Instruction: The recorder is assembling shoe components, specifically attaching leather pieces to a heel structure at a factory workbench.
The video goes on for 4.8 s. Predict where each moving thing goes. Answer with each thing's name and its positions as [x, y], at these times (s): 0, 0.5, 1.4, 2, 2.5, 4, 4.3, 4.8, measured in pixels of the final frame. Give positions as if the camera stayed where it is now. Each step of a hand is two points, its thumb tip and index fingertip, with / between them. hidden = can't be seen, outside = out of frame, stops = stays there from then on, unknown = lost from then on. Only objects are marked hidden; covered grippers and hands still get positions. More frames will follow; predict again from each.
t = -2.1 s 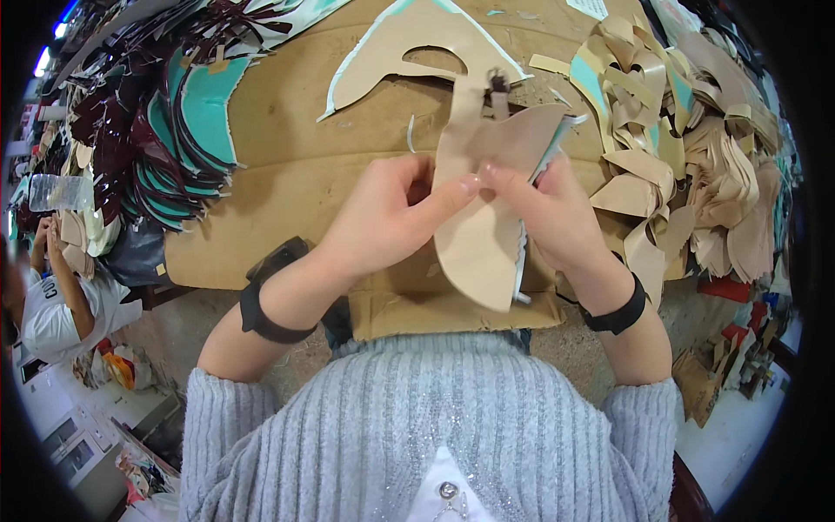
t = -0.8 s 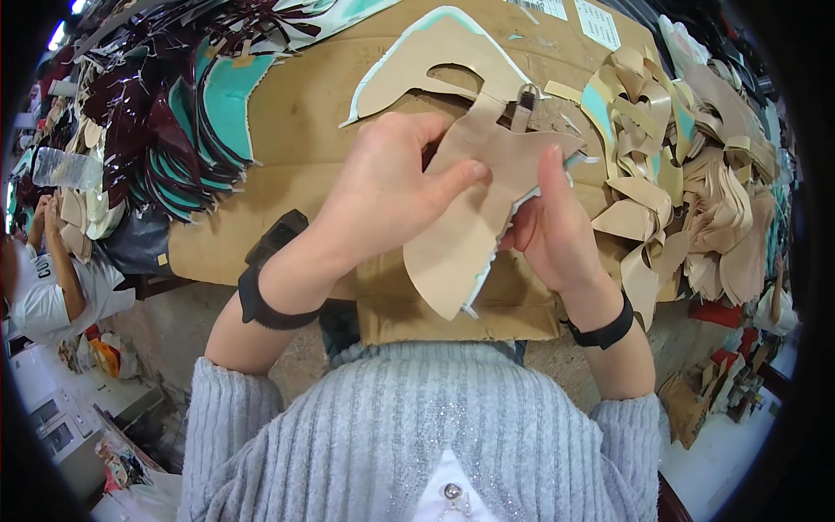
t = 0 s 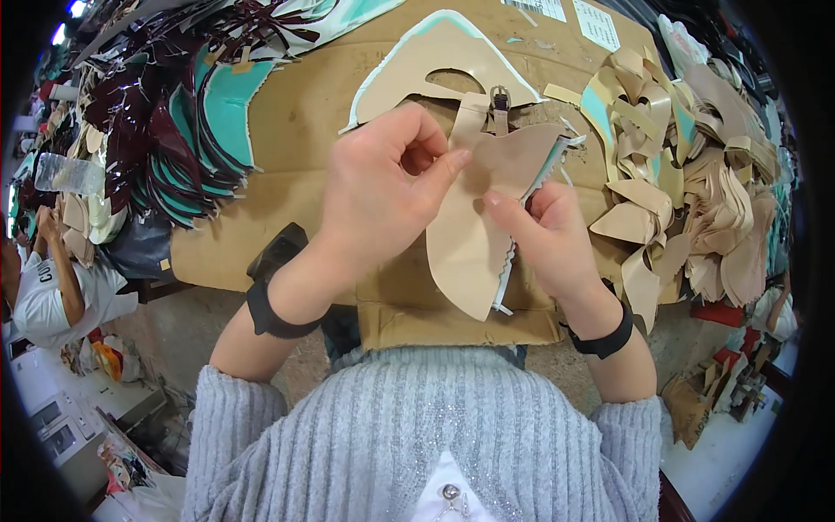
burgundy patent shoe upper with beige lining: [485, 170] [489, 171] [491, 203] [497, 223] [490, 238] [495, 169] stops
left hand: [460, 159]/[435, 158] [459, 156]/[448, 141] [479, 157]/[487, 145] [470, 197]/[483, 194] [470, 229]/[488, 219] [482, 189]/[483, 179] [470, 164]/[449, 164] [463, 163]/[441, 163]
right hand: [497, 194]/[478, 185] [489, 200]/[474, 196] [519, 176]/[480, 170] [544, 146]/[511, 187] [525, 167]/[516, 201] [509, 191]/[499, 197] [516, 191]/[513, 213] [509, 174]/[524, 200]

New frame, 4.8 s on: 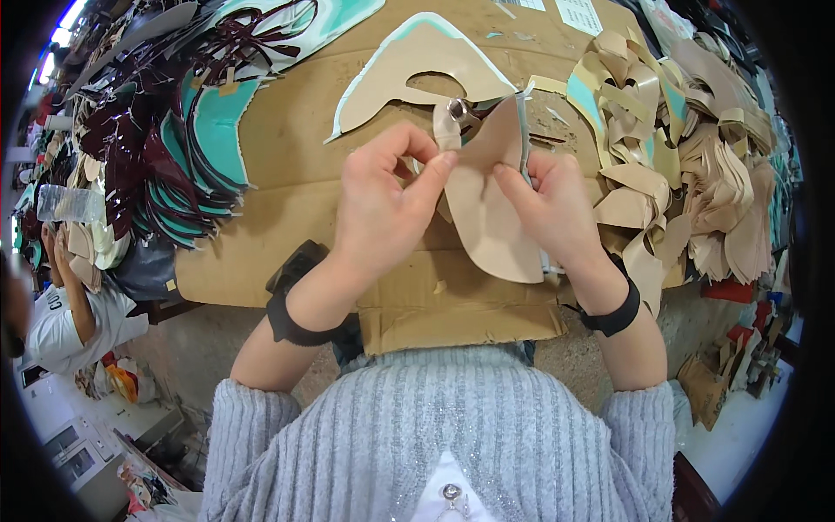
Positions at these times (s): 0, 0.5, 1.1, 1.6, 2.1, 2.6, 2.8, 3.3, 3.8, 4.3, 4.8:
burgundy patent shoe upper with beige lining: [480, 164] [479, 168] [469, 162] [472, 164] [470, 179] [459, 207] [467, 208] [455, 197] [460, 180] [473, 152] [479, 244]
left hand: [450, 164]/[428, 166] [459, 169]/[412, 124] [470, 179]/[451, 137] [466, 187]/[471, 163] [441, 145]/[426, 121] [453, 153]/[449, 146] [458, 139]/[455, 124] [430, 138]/[402, 149] [438, 180]/[370, 112] [467, 264]/[455, 241] [436, 133]/[412, 149]
right hand: [499, 170]/[518, 195] [491, 170]/[515, 192] [483, 184]/[488, 199] [483, 196]/[476, 190] [492, 210]/[484, 218] [485, 239]/[484, 245] [486, 236]/[486, 244] [473, 214]/[478, 237] [473, 183]/[490, 218] [494, 154]/[500, 190] [500, 263]/[518, 280]

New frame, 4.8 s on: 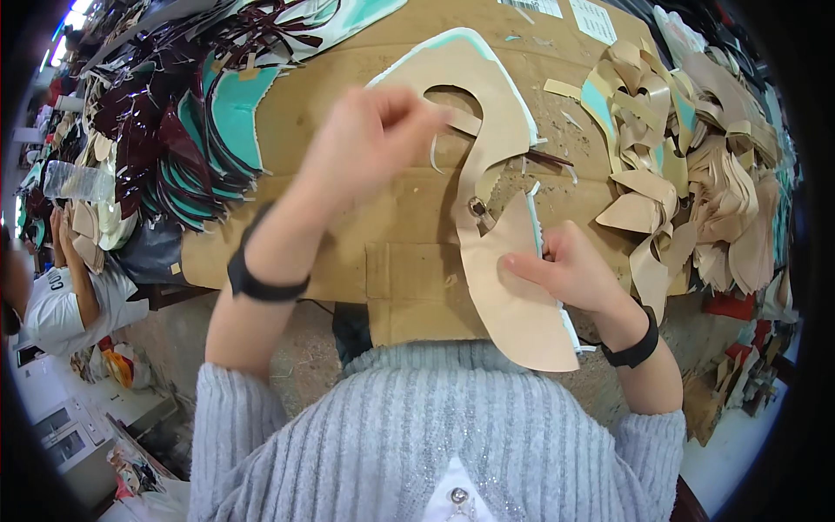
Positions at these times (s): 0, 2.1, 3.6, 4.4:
burgundy patent shoe upper with beige lining: [489, 241] [529, 212] [528, 221] [535, 217]
left hand: [452, 127]/[427, 143] [474, 226]/[512, 176] [475, 165]/[491, 108] [515, 194]/[521, 108]
right hand: [509, 261]/[527, 279] [571, 223]/[584, 225] [567, 295]/[553, 279] [576, 283]/[574, 275]

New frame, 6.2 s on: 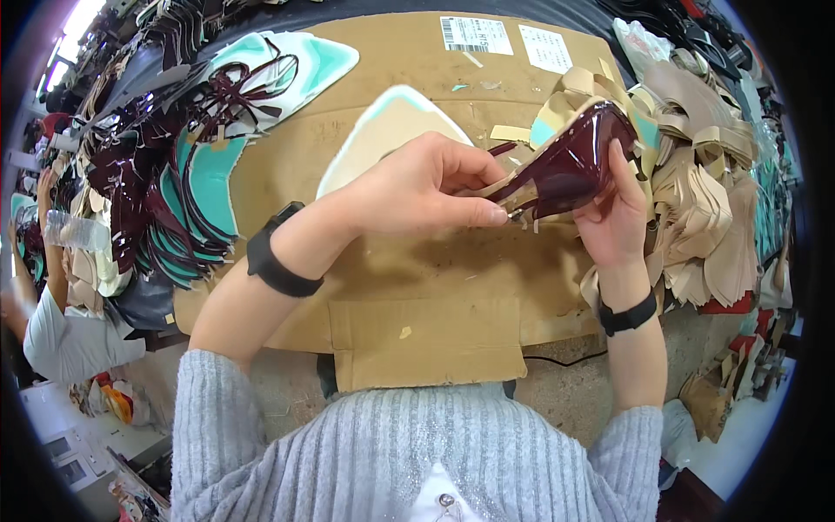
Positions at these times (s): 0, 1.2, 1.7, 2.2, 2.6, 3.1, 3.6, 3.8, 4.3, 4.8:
burgundy patent shoe upper with beige lining: [548, 176] [571, 157] [583, 155] [577, 168] [581, 164] [566, 173] [570, 170] [568, 180] [501, 122] [514, 110]
left hand: [489, 230]/[502, 199] [514, 143]/[534, 189] [514, 231]/[520, 227] [547, 176]/[547, 197] [541, 182]/[537, 202] [546, 170]/[548, 187] [542, 182]/[532, 201] [519, 221]/[508, 218] [501, 90]/[504, 99] [537, 44]/[536, 54]
right hand: [621, 155]/[599, 134] [646, 126]/[627, 102] [651, 130]/[634, 103] [644, 129]/[623, 102] [648, 135]/[630, 106] [625, 129]/[609, 109] [605, 184]/[579, 137] [618, 205]/[581, 138] [622, 168]/[594, 148] [489, 182]/[454, 171]

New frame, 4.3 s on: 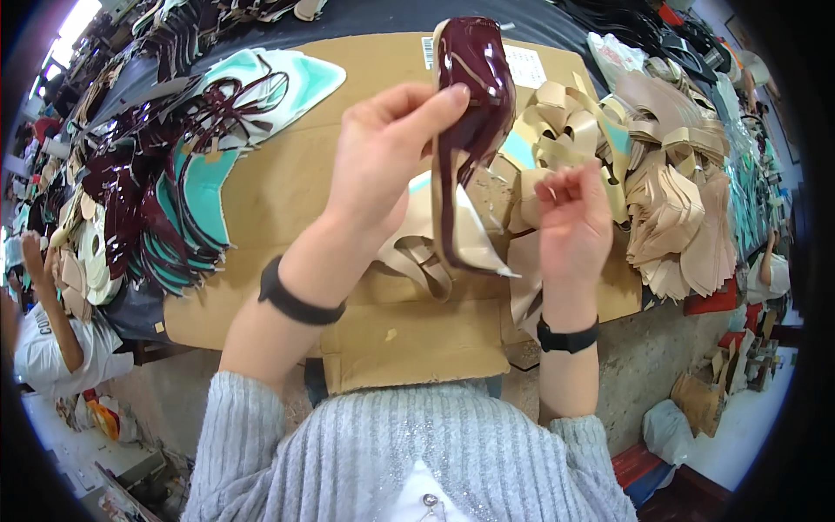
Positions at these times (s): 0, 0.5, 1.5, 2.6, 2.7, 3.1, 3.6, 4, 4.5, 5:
burgundy patent shoe upper with beige lining: [467, 137] [479, 126] [494, 125] [537, 167] [536, 164] [487, 150] [513, 251] [450, 240] [411, 261] [381, 242]
left hand: [467, 108]/[470, 117] [497, 67]/[497, 76] [491, 65]/[491, 89] [487, 285]/[494, 197] [484, 303]/[492, 177] [419, 278]/[444, 176] [404, 201]/[405, 167] [367, 143]/[355, 146] [405, 185]/[427, 170] [375, 159]/[363, 156]
right hand: [584, 172]/[557, 156] [457, 191]/[428, 184] [541, 153]/[512, 169] [570, 151]/[557, 125] [560, 144]/[549, 125] [518, 123]/[506, 108] [549, 299]/[539, 259] [454, 340]/[441, 332] [477, 248]/[445, 232] [477, 210]/[447, 192]

